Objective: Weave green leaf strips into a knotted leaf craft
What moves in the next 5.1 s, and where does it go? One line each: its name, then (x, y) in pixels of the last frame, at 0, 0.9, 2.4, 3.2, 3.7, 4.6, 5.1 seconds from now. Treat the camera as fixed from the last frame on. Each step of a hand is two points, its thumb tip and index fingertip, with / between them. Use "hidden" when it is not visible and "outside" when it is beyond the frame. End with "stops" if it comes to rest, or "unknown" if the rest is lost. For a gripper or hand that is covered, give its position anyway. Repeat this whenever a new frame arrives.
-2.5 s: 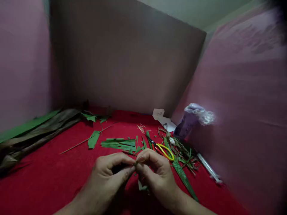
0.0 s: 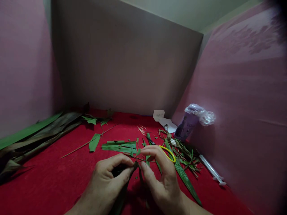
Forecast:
left hand: (133, 167)/(137, 169) (135, 167)/(139, 166) (133, 158)/(130, 158) (134, 158)/(133, 164) (134, 159)/(133, 166) (139, 166)/(135, 163) (136, 162)/(135, 165)
right hand: (146, 165)/(142, 158) (145, 174)/(136, 167) (140, 167)/(141, 175) (141, 167)/(141, 175) (141, 168)/(142, 178) (141, 164)/(140, 175) (141, 168)/(143, 179)

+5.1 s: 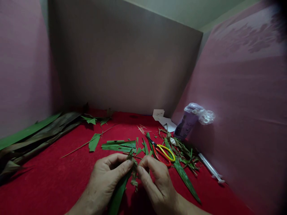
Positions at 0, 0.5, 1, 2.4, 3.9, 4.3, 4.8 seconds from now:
left hand: (137, 161)/(135, 164) (133, 157)/(132, 160) (137, 165)/(136, 164) (133, 158)/(133, 158) (134, 160)/(135, 160) stops
right hand: (141, 167)/(143, 178) (142, 166)/(140, 156) (145, 167)/(143, 172) (149, 155)/(141, 165) (137, 172)/(141, 172) (140, 169)/(138, 165) (137, 166)/(136, 169)

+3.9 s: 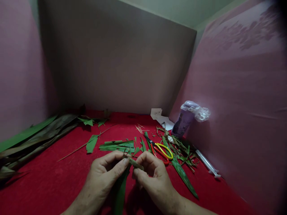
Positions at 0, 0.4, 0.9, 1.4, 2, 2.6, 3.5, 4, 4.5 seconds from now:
knotted green leaf craft: (126, 172) (124, 176) (124, 178) (124, 178) (125, 179) (120, 172) (123, 171) (124, 170) (125, 171)
left hand: (130, 160)/(132, 160) (132, 162)/(132, 159) (131, 164)/(132, 161) (127, 167)/(127, 159) (130, 169)/(130, 163) (124, 158)/(124, 154) (132, 158)/(131, 156) (133, 156)/(131, 158) (134, 158)/(131, 160)
right hand: (134, 171)/(138, 171) (137, 169)/(135, 165) (134, 165)/(134, 169) (138, 167)/(134, 169) (139, 166)/(136, 170) (137, 155)/(139, 161) (137, 158)/(136, 166) (136, 162)/(137, 171) (135, 161)/(134, 170)

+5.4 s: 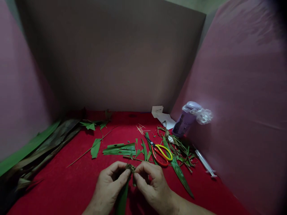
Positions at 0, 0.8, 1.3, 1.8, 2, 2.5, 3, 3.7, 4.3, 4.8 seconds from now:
right hand: (137, 174)/(137, 182) (136, 174)/(137, 182) (136, 175)/(137, 183) (135, 184)/(132, 181) (134, 186)/(130, 183) (137, 172)/(138, 169) (139, 173)/(135, 174) (140, 175)/(134, 173) (137, 171)/(140, 180) (136, 172)/(138, 180)

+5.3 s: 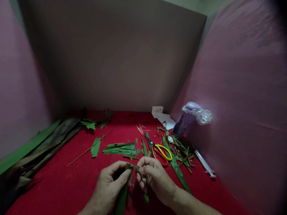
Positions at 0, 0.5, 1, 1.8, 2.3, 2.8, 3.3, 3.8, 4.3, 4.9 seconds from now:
left hand: (133, 170)/(134, 171) (135, 173)/(138, 175) (135, 174)/(138, 175) (132, 168)/(133, 174) (133, 172)/(133, 177) (132, 175)/(134, 178) (133, 173)/(132, 178) (133, 167)/(129, 176) (135, 170)/(133, 171) (134, 170)/(133, 169)
right hand: (140, 171)/(139, 170) (140, 168)/(139, 168) (139, 168)/(138, 170) (136, 168)/(139, 167) (134, 173)/(138, 171) (134, 174)/(137, 170) (135, 170)/(136, 172) (136, 166)/(139, 171) (132, 172)/(140, 178) (132, 173)/(140, 179)

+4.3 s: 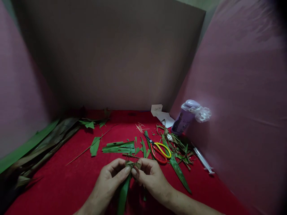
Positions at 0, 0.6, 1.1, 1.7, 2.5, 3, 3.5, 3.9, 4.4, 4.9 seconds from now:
knotted green leaf craft: (127, 178) (127, 176) (126, 177) (126, 176) (128, 185) (125, 184) (124, 183) (124, 185) (124, 188) (123, 183)
left hand: (133, 168)/(132, 169) (133, 168)/(131, 167) (132, 165)/(131, 174) (130, 166)/(131, 165) (133, 176)/(134, 170) (131, 175)/(132, 170) (130, 169)/(128, 172) (130, 172)/(129, 172) stops
right hand: (131, 170)/(139, 176) (130, 171)/(139, 176) (129, 174)/(139, 179) (133, 168)/(138, 176) (136, 174)/(132, 173) (131, 168)/(134, 174) (128, 173)/(134, 178) (130, 172)/(135, 177) (129, 173)/(133, 179) (131, 175)/(131, 163)

